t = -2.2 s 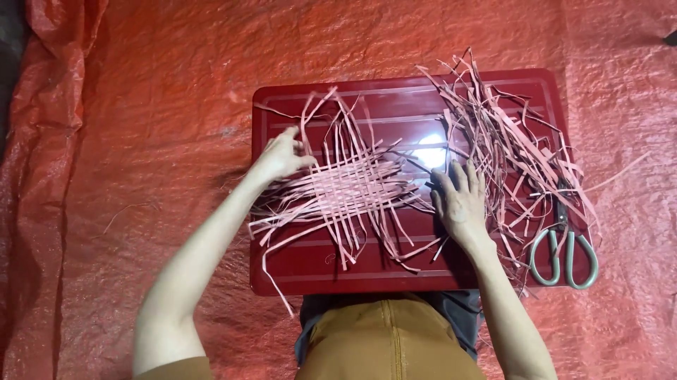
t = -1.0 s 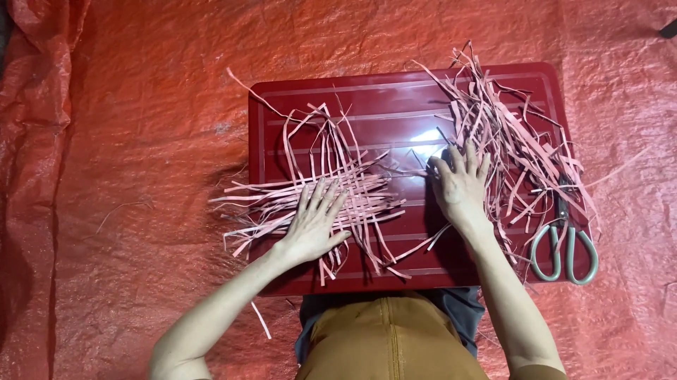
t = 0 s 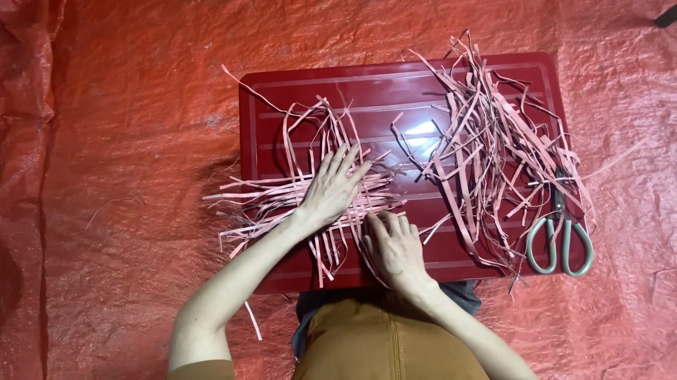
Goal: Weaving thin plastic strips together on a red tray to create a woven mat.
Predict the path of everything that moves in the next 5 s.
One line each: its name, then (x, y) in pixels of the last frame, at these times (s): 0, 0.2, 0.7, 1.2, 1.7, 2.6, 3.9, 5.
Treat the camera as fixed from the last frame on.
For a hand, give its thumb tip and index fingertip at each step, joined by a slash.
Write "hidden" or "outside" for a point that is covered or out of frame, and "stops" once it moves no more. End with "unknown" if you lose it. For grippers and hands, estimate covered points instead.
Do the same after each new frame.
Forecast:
left hand: (357, 188)/(368, 166) (356, 187)/(366, 163) (358, 186)/(360, 163) (357, 186)/(360, 161) (358, 185)/(359, 161) (368, 194)/(359, 163) (353, 184)/(358, 160) (335, 210)/(334, 177)
right hand: (366, 238)/(369, 215) (364, 241)/(368, 218) (363, 239)/(367, 211) (353, 229)/(360, 205) (350, 232)/(354, 211) (375, 229)/(371, 205) (365, 223)/(358, 182) (382, 216)/(359, 180)

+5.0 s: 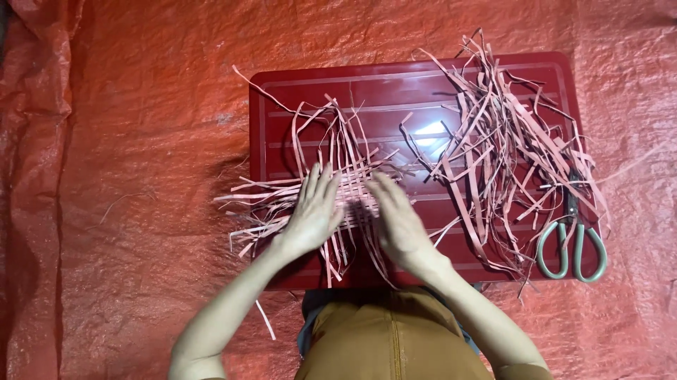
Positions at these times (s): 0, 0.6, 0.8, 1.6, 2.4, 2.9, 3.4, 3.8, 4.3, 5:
right hand: (388, 218)/(365, 182) (350, 199)/(345, 170) (351, 199)/(345, 168) (379, 148)/(384, 142) (381, 150)/(385, 148) (362, 174)/(354, 157) (355, 186)/(346, 157) (355, 186)/(345, 167) stops

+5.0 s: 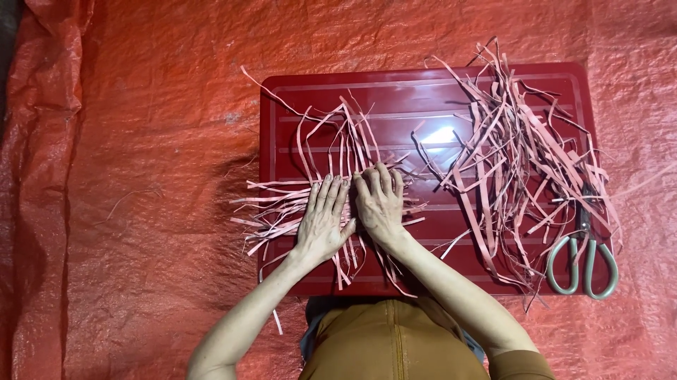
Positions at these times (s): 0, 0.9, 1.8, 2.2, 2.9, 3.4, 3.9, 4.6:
left hand: (355, 223)/(347, 183) (359, 221)/(347, 183) (322, 196)/(323, 163) (375, 189)/(386, 170) (392, 165)/(385, 165) (387, 164)/(385, 163) (383, 164)/(384, 161) (383, 208)/(385, 176)
right hand: (363, 190)/(357, 175) (420, 178)/(399, 160) (409, 193)/(395, 170) (407, 224)/(401, 214) (388, 238)/(393, 212) (388, 237)/(393, 209) (395, 227)/(392, 212) (403, 205)/(397, 175)

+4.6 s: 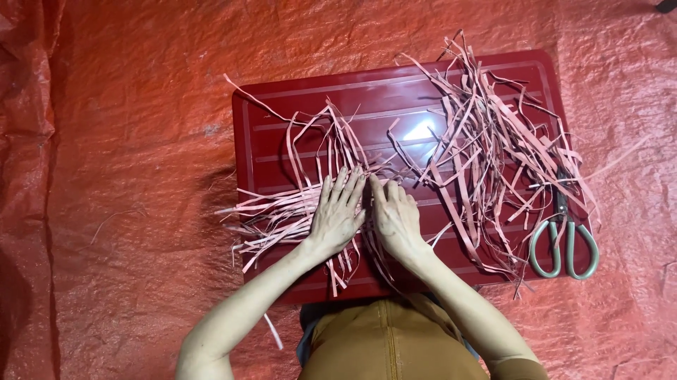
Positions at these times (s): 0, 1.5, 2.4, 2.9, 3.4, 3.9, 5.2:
right hand: (384, 205)/(376, 176) (382, 186)/(377, 169) (386, 168)/(382, 162) (391, 176)/(384, 162) (399, 173)/(390, 158) (400, 169)/(394, 165) (388, 173)/(395, 166)

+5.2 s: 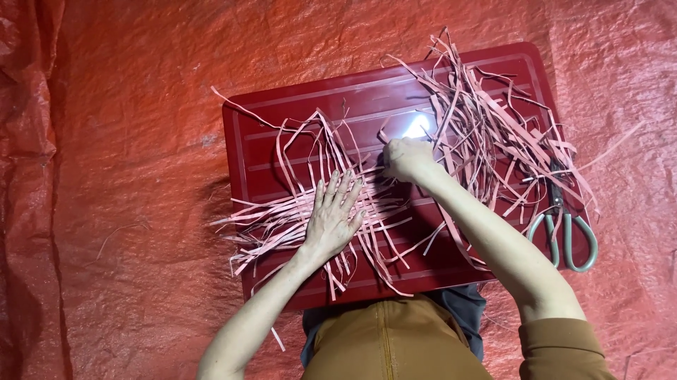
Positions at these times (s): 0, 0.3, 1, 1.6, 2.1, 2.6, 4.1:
right hand: (382, 174)/(389, 167) (380, 176)/(375, 159) (381, 172)/(382, 170) (364, 163)/(371, 148) (371, 164)/(372, 163) (369, 166)/(373, 165) (367, 162)/(371, 158)

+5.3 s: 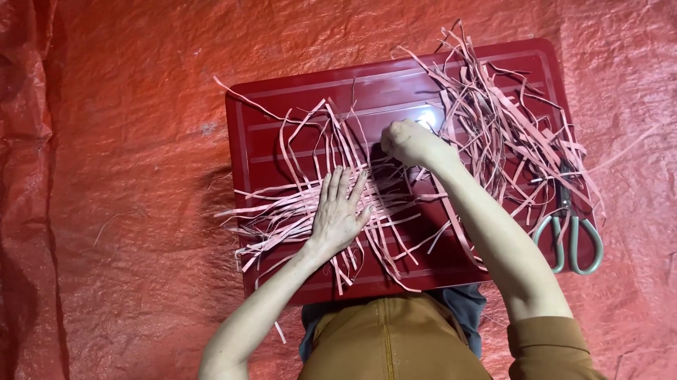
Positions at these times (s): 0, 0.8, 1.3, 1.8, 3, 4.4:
right hand: (387, 150)/(387, 153) (385, 170)/(384, 164) (380, 166)/(384, 164) (393, 170)/(393, 163) (383, 167)/(387, 161) (408, 139)/(402, 137)

